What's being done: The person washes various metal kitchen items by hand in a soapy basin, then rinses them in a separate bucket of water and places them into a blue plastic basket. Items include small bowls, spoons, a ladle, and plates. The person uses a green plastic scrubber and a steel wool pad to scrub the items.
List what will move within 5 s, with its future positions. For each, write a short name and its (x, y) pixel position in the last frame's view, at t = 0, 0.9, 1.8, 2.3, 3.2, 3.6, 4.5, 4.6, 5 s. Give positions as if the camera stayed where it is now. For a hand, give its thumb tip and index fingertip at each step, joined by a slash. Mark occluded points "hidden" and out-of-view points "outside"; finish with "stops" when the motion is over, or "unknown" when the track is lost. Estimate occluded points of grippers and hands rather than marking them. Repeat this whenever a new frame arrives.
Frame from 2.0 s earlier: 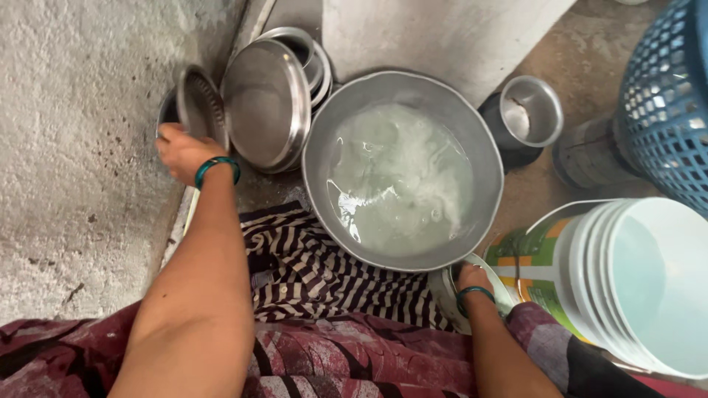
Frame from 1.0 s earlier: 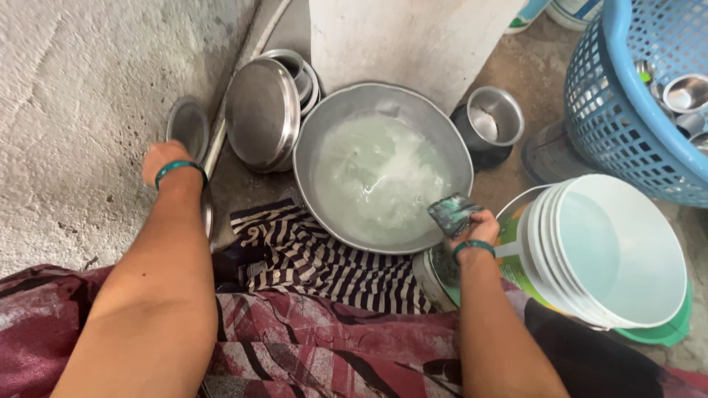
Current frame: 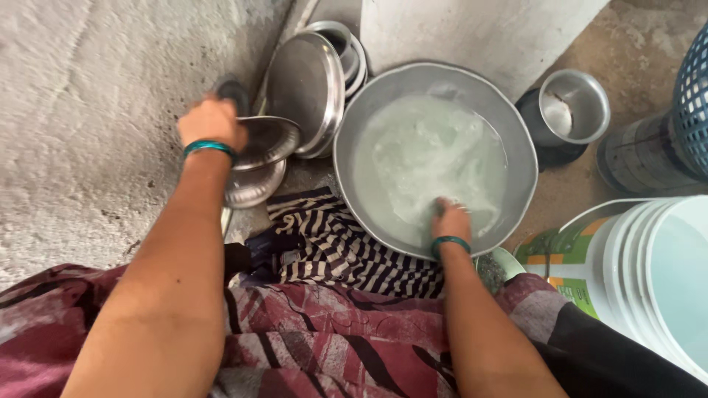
ribbed steel plate: (259, 142) (409, 109) (372, 99) (462, 149) (410, 98) (444, 114) (452, 158) (464, 175) (437, 115)
green scrubbing pad: (447, 200) (418, 151) (378, 148) (392, 143) (422, 131) (418, 139) (517, 111) (551, 100) (414, 149)
left hand: (235, 124)/(226, 112) (349, 99)/(346, 88) (299, 78)/(307, 75) (386, 99)/(389, 92) (335, 72)/(336, 66) (372, 75)/(375, 72) (410, 111)/(394, 127) (435, 115)/(414, 147) (376, 63)/(385, 108)
right hand: (437, 219)/(438, 201) (402, 205)/(395, 166) (384, 190)/(370, 164) (422, 176)/(410, 127) (426, 184)/(409, 136) (396, 189)/(384, 143) (489, 120)/(494, 107) (523, 101)/(530, 87) (370, 190)/(391, 127)

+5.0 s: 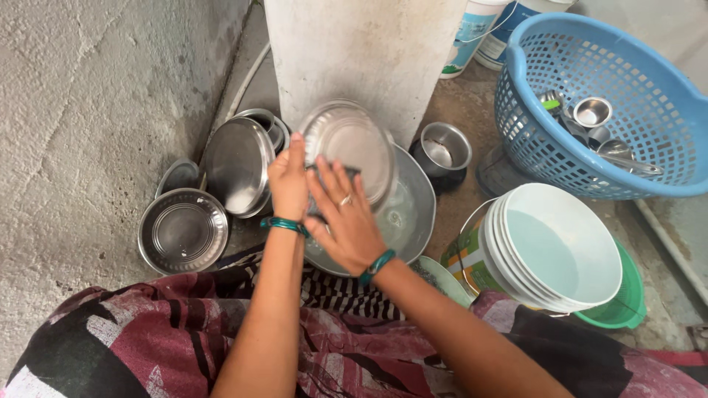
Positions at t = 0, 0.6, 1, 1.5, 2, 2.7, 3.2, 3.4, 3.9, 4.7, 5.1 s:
ribbed steel plate: (346, 158) (361, 177) (353, 169) (369, 211) (371, 210) (382, 185) (349, 169) (322, 192) (358, 214) (353, 184) (353, 184)
ribbed steel plate: (184, 231) (184, 231) (184, 231) (184, 231) (184, 231) (184, 231) (184, 231) (184, 231) (184, 231) (188, 238) (225, 162)
green scrubbing pad: (335, 182) (355, 172) (368, 165) (385, 156) (388, 156) (440, 143) (412, 179) (381, 188) (361, 193) (346, 191) (338, 190)
left hand: (296, 129)/(308, 158) (326, 140)/(335, 169) (320, 138)/(338, 162) (382, 191)/(373, 185) (383, 199)/(369, 195) (374, 185)/(368, 177) (333, 165)/(328, 157) (291, 180)/(277, 175) (188, 256)/(156, 277) (170, 229)/(165, 241) (183, 166)/(187, 179)
right hand: (308, 219)/(315, 170) (366, 154)/(370, 120) (344, 178)/(351, 140) (365, 161)/(369, 147) (375, 160)/(385, 155) (427, 127)/(420, 137) (411, 147)/(399, 162) (371, 171)/(369, 178) (344, 190)/(363, 189) (362, 268)/(375, 269) (342, 169)/(327, 184)

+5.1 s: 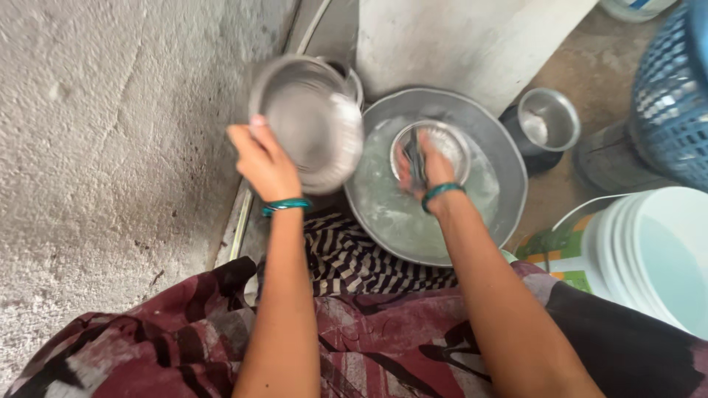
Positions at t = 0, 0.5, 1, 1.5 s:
ribbed steel plate: (305, 124) (410, 146) (433, 157) (478, 174)
green scrubbing pad: (415, 160) (445, 158) (459, 140) (423, 153)
left hand: (257, 123)/(260, 136) (348, 129)/(351, 125) (372, 120)/(374, 125) (407, 127)/(409, 123)
right hand: (423, 137)/(403, 153) (450, 176)/(453, 135) (444, 171)/(457, 119) (421, 179)/(428, 120)

